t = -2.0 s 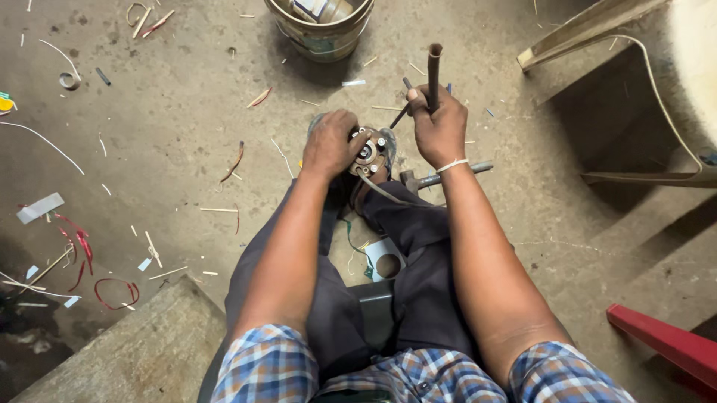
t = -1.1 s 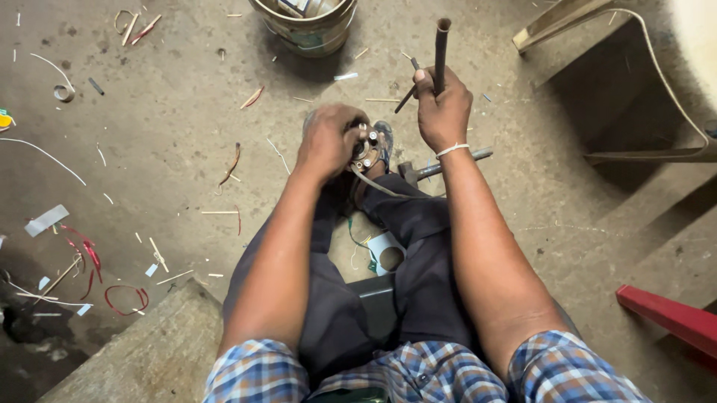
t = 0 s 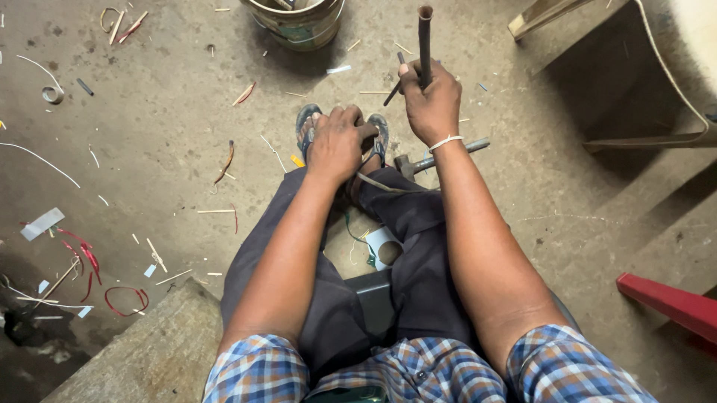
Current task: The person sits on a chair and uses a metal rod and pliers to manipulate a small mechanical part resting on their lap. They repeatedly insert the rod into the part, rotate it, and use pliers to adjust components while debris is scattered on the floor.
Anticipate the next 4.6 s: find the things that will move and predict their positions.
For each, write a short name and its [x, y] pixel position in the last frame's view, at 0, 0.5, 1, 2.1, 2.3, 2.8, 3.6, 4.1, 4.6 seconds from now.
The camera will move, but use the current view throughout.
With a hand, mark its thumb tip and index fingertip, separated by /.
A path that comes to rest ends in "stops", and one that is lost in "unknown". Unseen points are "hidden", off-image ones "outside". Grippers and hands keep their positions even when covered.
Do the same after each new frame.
cylindrical metal pump motor with cable: [365, 151] [362, 146] [360, 147] [325, 148] [328, 146] [325, 145] stops
T-shaped metal pipe wrench: [425, 49] [429, 50] [428, 51] [426, 77] [423, 82] [407, 81] [393, 110] [396, 112] [384, 125]
thin metal hex key: [393, 93] [395, 93] [396, 95] [378, 118] [379, 120] [372, 120] [372, 113] [378, 122] hidden
left hand: [363, 137]/[378, 133] [356, 135]/[373, 114] [349, 138]/[371, 120] [373, 142]/[367, 109] [378, 137]/[368, 107] [376, 130]/[375, 122] [365, 127]/[369, 98] [363, 126]/[377, 111] [371, 128]/[378, 119]
right hand: [404, 68]/[406, 76] [408, 69]/[409, 77] [407, 71]/[408, 80] [396, 98]/[396, 105] [394, 102]/[397, 107] [384, 107]/[389, 86] [396, 121]/[410, 121] [394, 124]/[407, 118] [400, 120]/[389, 117]

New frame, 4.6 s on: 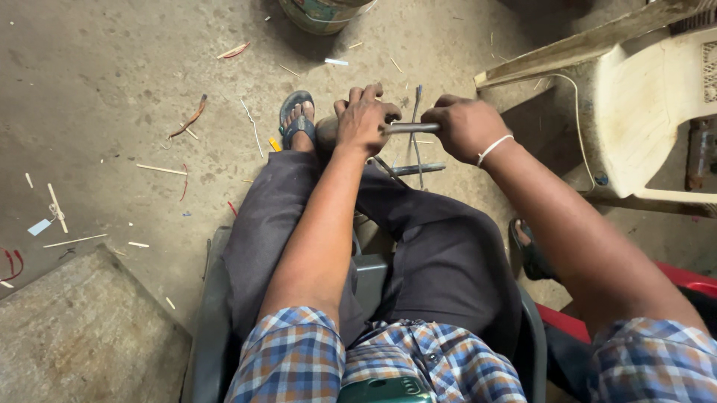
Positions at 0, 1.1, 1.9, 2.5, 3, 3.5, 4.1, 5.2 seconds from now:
T-shaped metal pipe wrench: [417, 128] [459, 117] [430, 93] [401, 169] [392, 160] [377, 117] [375, 104] [389, 87]
thin metal hex key: hidden [406, 118] [408, 119] [423, 111] [427, 114] hidden hidden [415, 122]
left hand: [390, 127]/[399, 120] [389, 116]/[399, 115] [394, 128]/[402, 118] [399, 126]/[408, 117] [399, 126]/[410, 118] [394, 115]/[392, 106] [403, 120]/[403, 99] [416, 153]/[413, 116]
right hand: [436, 128]/[423, 122] [437, 133]/[422, 110] [446, 100]/[451, 99] [410, 149]/[397, 161] [404, 142]/[388, 150] [401, 108]/[383, 100] [406, 104]/[384, 102] [310, 66]/[330, 51]

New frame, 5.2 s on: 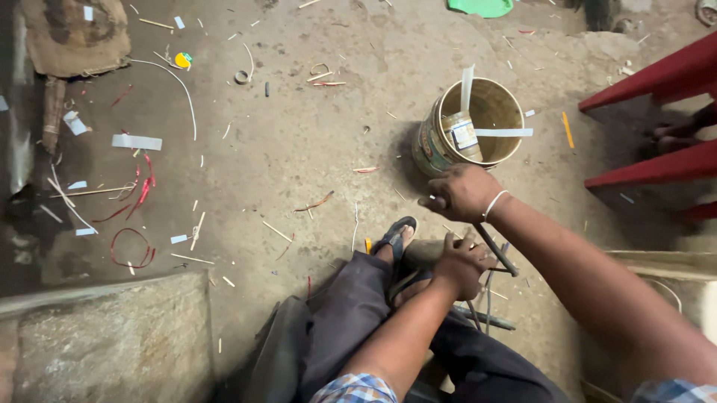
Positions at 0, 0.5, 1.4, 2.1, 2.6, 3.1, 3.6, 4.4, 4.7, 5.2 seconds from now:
cylindrical metal pump motor with cable: [428, 255] [427, 250] [417, 249] [429, 256] [431, 248] [422, 252] [423, 242] [430, 236] hidden hidden
T-shaped metal pipe wrench: [484, 235] [540, 242] [520, 289] [486, 232] [513, 196] [549, 276] [525, 284] [444, 221] [462, 208] hidden
thin metal hex key: [500, 269] [490, 266] [485, 231] [496, 243] [504, 253] [492, 235] [487, 232] [489, 233] hidden hidden
left hand: [488, 289]/[491, 257] [480, 268]/[483, 252] [472, 240]/[476, 227] [501, 260]/[497, 239] [486, 258]/[487, 246] [479, 245]/[483, 230] [479, 241]/[480, 224] [475, 238]/[472, 225] [471, 258]/[471, 249] [474, 262]/[471, 252]
right hand: [425, 202]/[443, 196] [564, 189]/[575, 195] [538, 361]/[536, 325] [403, 220]/[407, 212] [474, 133]/[488, 134] [597, 279]/[583, 292] [558, 359]/[557, 318] [361, 232]/[354, 222] [412, 149]/[407, 137] [403, 185]/[415, 173]

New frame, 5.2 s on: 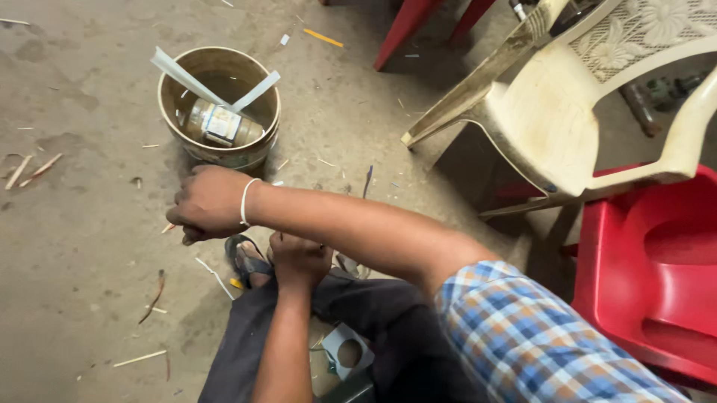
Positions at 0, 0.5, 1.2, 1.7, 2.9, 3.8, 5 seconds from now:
cylindrical metal pump motor with cable: hidden hidden [306, 249] hidden [286, 250] [321, 258] [317, 252]
T-shaped metal pipe wrench: hidden hidden [281, 193] hidden [216, 213] [431, 212] [387, 208]
left hand: [329, 240]/[321, 233] [318, 245]/[311, 233] [325, 242]/[321, 236] [332, 239]/[326, 234] [327, 231]/[311, 210] [334, 246]/[336, 232] [188, 268]/[189, 258]
right hand: [189, 243]/[192, 221] [192, 197]/[205, 184] [208, 176]/[214, 165] [186, 258]/[194, 252] [331, 130]/[334, 143] [415, 172]/[394, 182] [396, 169]/[395, 181]

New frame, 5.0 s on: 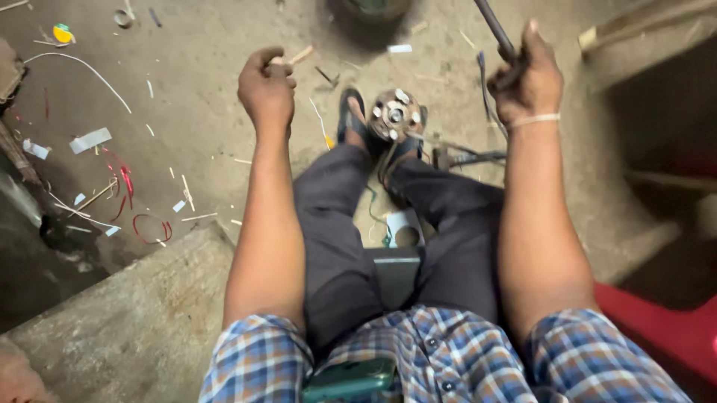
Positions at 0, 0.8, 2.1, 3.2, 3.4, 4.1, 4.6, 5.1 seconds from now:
cylindrical metal pump motor with cable: [393, 116] [393, 116] [393, 116] [380, 123] [383, 122] [391, 118] [390, 123] [396, 122]
T-shaped metal pipe wrench: [495, 28] [454, 26] [418, 183] [381, 252] stops
thin metal hex key: [326, 77] [322, 74] hidden [404, 94] [400, 99] [412, 101] [402, 109] [399, 107]
left hand: [281, 68]/[285, 60] [318, 84]/[310, 80] [384, 68]/[382, 52] [388, 89]/[395, 80] [395, 86]/[404, 75] [384, 93]/[398, 83] [394, 105]/[397, 91] [397, 113]/[394, 99]
right hand: [532, 31]/[524, 51] [525, 51]/[516, 72] [382, 217]/[390, 208] [415, 105]/[421, 91] [402, 108]/[405, 105] [422, 105]/[424, 102] [404, 110]/[413, 106] [392, 116]/[401, 105]

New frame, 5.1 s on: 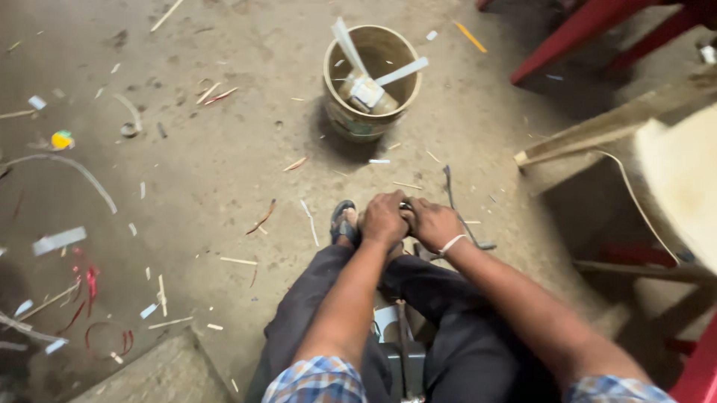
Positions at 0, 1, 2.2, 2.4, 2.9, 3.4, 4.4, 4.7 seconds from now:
thin metal hex key: [407, 206] [407, 200] [408, 194] [412, 192] [411, 192] [408, 192] [391, 177] [408, 160]
left hand: [405, 210]/[403, 200] [407, 204]/[401, 195] [394, 194]/[395, 184] [396, 195]/[394, 190] [403, 207]/[403, 192] [396, 193]/[406, 189] [400, 170]/[383, 163] [421, 167]/[405, 149]
right hand: [404, 214]/[410, 205] [411, 196]/[437, 153] [422, 199]/[422, 180] [418, 207]/[423, 191] [416, 195]/[412, 187] [416, 196]/[416, 188] stops

